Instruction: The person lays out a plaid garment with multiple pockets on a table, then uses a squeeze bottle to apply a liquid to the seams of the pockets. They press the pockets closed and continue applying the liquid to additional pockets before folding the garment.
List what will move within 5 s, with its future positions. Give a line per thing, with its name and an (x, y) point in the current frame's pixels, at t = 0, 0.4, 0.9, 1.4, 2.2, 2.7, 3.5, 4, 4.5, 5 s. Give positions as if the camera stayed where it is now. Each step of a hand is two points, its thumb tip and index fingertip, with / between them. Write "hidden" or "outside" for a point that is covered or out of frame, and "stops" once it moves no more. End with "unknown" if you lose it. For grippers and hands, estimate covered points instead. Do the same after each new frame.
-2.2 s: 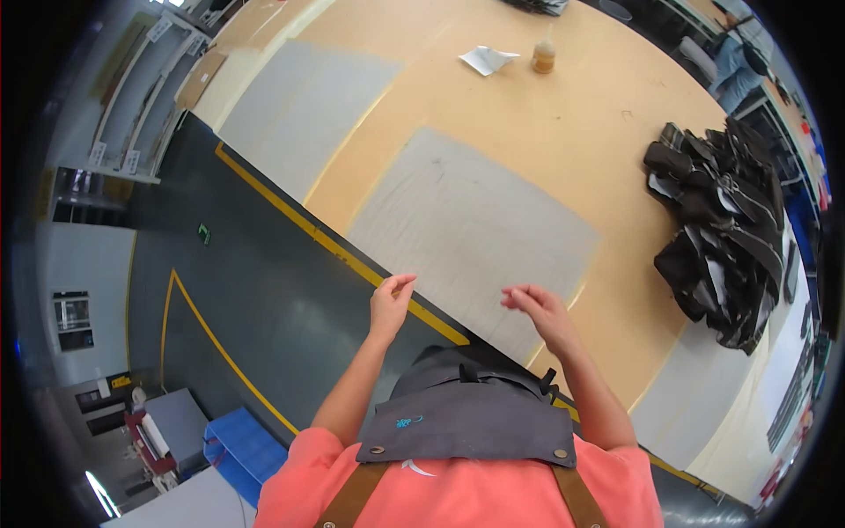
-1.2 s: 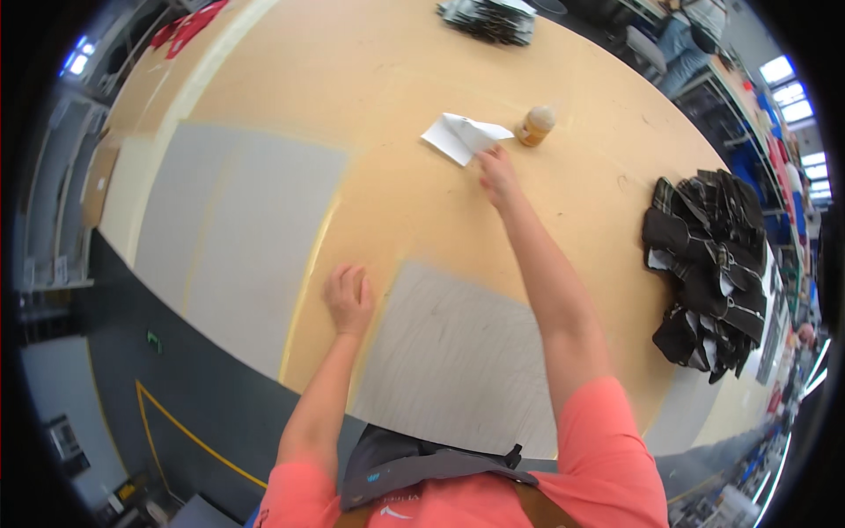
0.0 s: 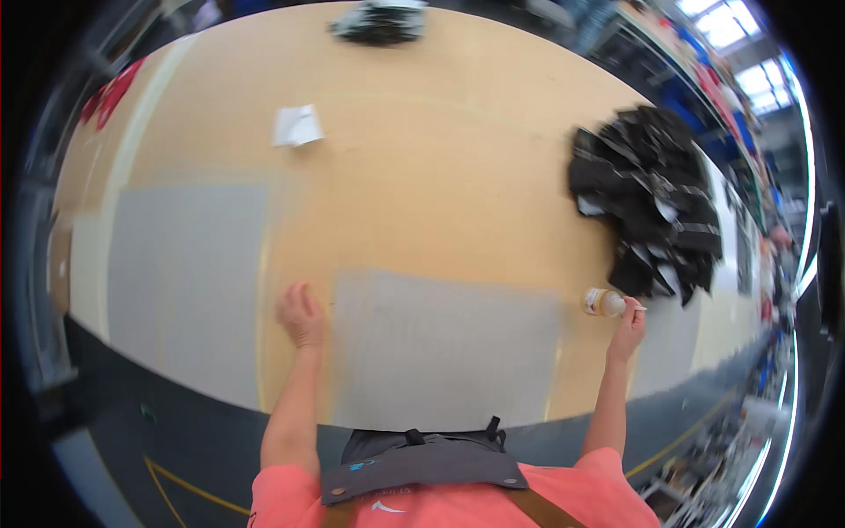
squeeze bottle of amber liquid: (605, 304) (630, 378) (632, 371) stops
plaid zippered strip with pockets: hidden hidden hidden hidden hidden (595, 294) (501, 274) (477, 368) (467, 389) (464, 385)
plaid zippered strip with pockets: hidden hidden hidden hidden hidden (580, 217) (529, 229) stops
plaid zippered strip with pockets: hidden hidden hidden hidden hidden (542, 248) (467, 239) stops
left hand: (306, 296)/(300, 285) (296, 291)/(289, 275) (399, 330)/(398, 316) (422, 375)/(424, 368) (450, 381)/(453, 376) (422, 394)/(424, 388) (462, 312)/(417, 298) (381, 375)/(354, 352) (367, 388)/(339, 375) (354, 382)/(343, 368)
right hand: (631, 301)/(624, 298) (647, 381)/(646, 378) (713, 309)/(733, 297) (690, 200)/(696, 166) (717, 201)/(719, 186) (622, 253)/(616, 238) (556, 296)/(567, 284) (612, 324)/(609, 315) (535, 401)/(556, 382) (531, 401)/(535, 400)

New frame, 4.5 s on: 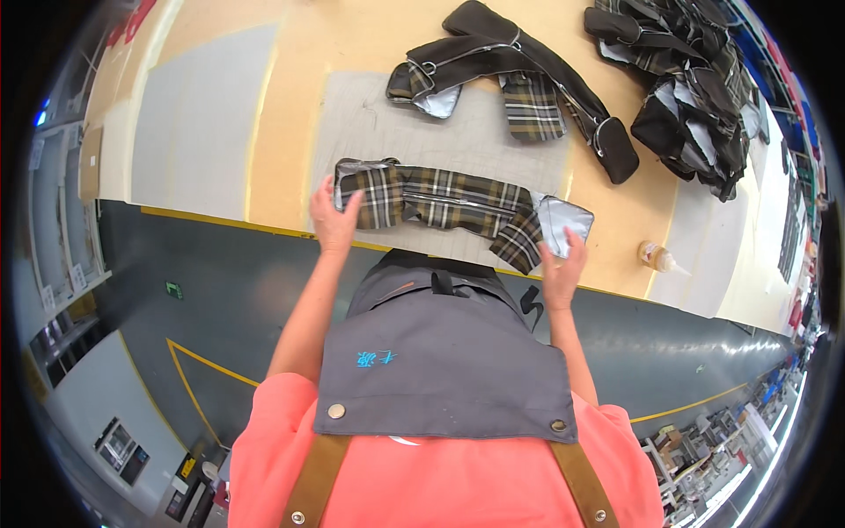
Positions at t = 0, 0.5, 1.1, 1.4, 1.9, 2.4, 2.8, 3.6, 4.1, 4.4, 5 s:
plaid zippered strip with pockets: (459, 201) (460, 204) (464, 208) (465, 209) (471, 208) stops
plaid zippered strip with pockets: (548, 69) (548, 69) (548, 69) (548, 69) (548, 69) (542, 76) (554, 69) outside (463, 159) stops
left hand: (358, 195)/(331, 178) (351, 197)/(342, 181) (337, 174)/(335, 175) (344, 174)/(345, 171) (464, 201)/(457, 189) (442, 108)/(433, 79) (408, 91)/(405, 69) (473, 69)/(438, 29) (366, 139)/(377, 127) (367, 113)/(358, 94) (354, 157)/(332, 136)
right hand: (540, 246)/(567, 228) (537, 248)/(541, 247) (580, 234)/(576, 233) (572, 231)/(568, 231) (487, 211)/(491, 199) (600, 173)/(611, 149) (646, 133)/(652, 118) unknown

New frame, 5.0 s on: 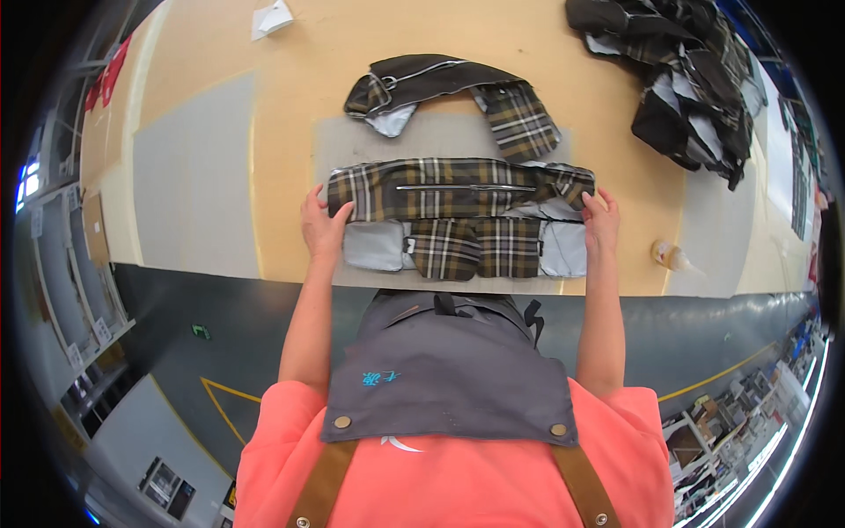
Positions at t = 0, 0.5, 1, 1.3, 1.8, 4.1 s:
plaid zippered strip with pockets: (452, 77) (452, 77) (452, 77) (450, 72) (475, 90) (493, 124)
left hand: (349, 205)/(323, 187) (366, 189)/(362, 189) (431, 157)/(421, 145) (395, 120)/(369, 96) (331, 118)/(340, 109) (467, 167)/(457, 130)
right hand: (584, 193)/(598, 188) (537, 192)/(547, 166) (538, 153)/(552, 136) (538, 142)/(550, 138) (613, 99)/(608, 90) (588, 99)/(597, 82)

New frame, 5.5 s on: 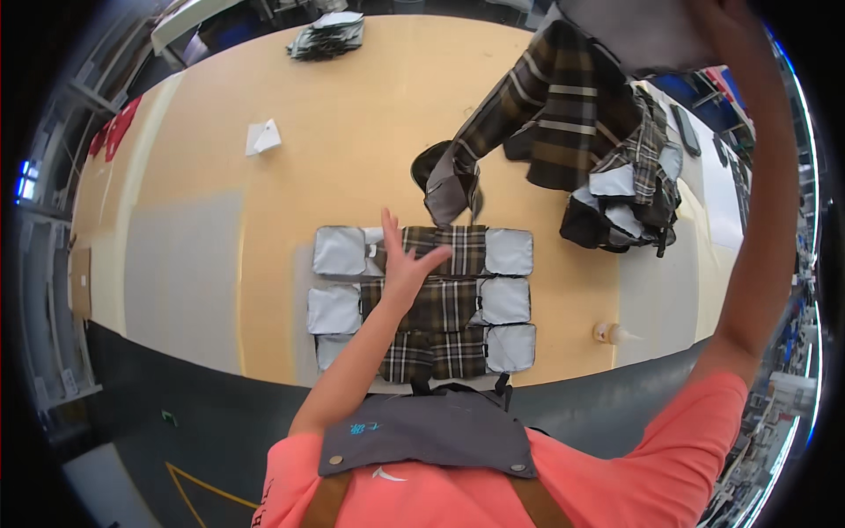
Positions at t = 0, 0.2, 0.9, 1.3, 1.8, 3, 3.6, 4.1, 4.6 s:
plaid zippered strip with pockets: (515, 103) (539, 125) (436, 209) (435, 206) (438, 205) (433, 213) (436, 209) stops
left hand: (459, 251)/(407, 211) (455, 215)/(441, 192) (336, 185)/(326, 183) (386, 207)/(370, 208) (352, 192)/(357, 196) (328, 200)/(327, 207) (403, 188)/(399, 188) (450, 235)/(445, 190) (456, 417)/(452, 401)

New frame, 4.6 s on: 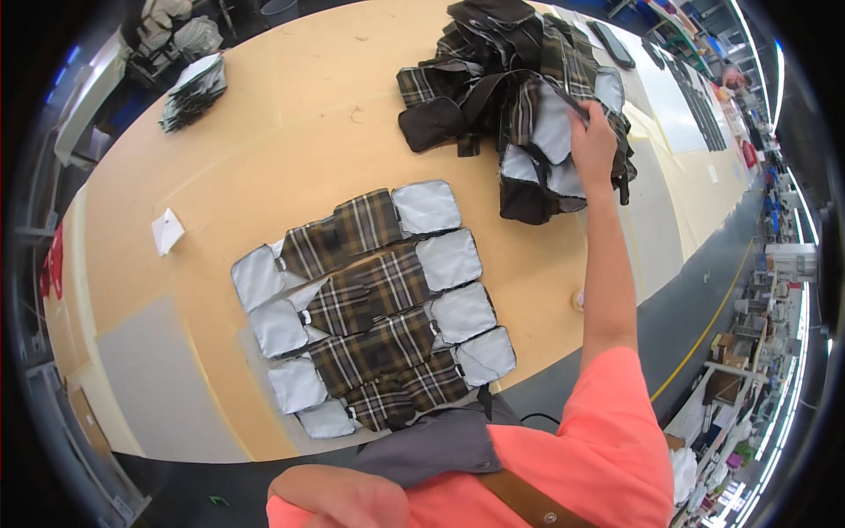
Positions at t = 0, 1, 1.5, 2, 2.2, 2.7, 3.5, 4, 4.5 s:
plaid zippered strip with pockets: (522, 106) (454, 157) (443, 155) (432, 154) (349, 171) (317, 195) (324, 188) stops
left hand: outside (367, 243)/(329, 222) (393, 271)/(352, 226) (329, 241)/(318, 224) (233, 234)/(236, 226) (241, 234)/(222, 222) (288, 192)/(281, 189) (313, 234)/(305, 215) (307, 325)/(301, 314)

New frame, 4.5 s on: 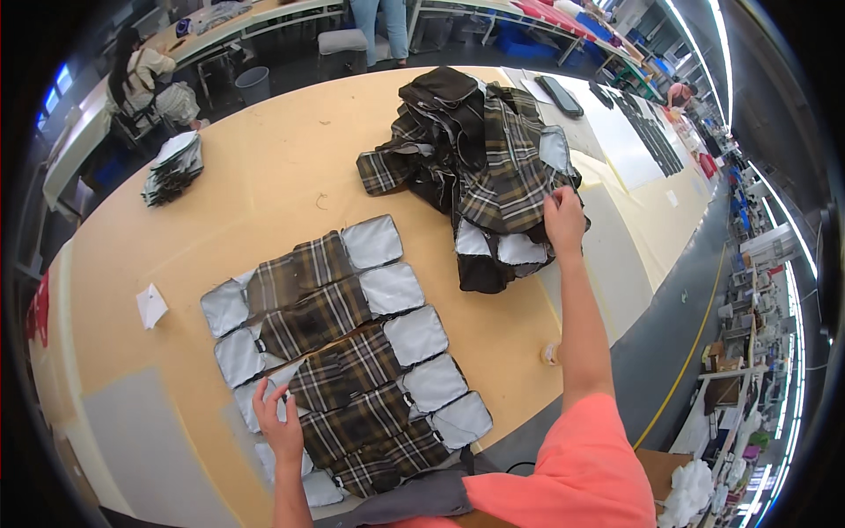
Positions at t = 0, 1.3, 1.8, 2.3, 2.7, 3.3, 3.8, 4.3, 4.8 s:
squeeze bottle of amber liquid: (551, 354) (551, 354) (551, 354) (551, 354) (551, 354) (551, 354) (551, 354) (521, 370) (431, 404)
plaid zippered strip with pockets: (512, 165) (481, 325) (312, 252) (279, 236) (278, 207) (292, 219) stops
left hand: (290, 401)/(284, 391) (302, 430)/(331, 410) (211, 332)/(223, 319) (179, 292)/(184, 288) (178, 260)/(182, 255) (231, 384)/(222, 376) (258, 409)/(254, 400) (407, 425)/(399, 409) (442, 410)/(415, 381)

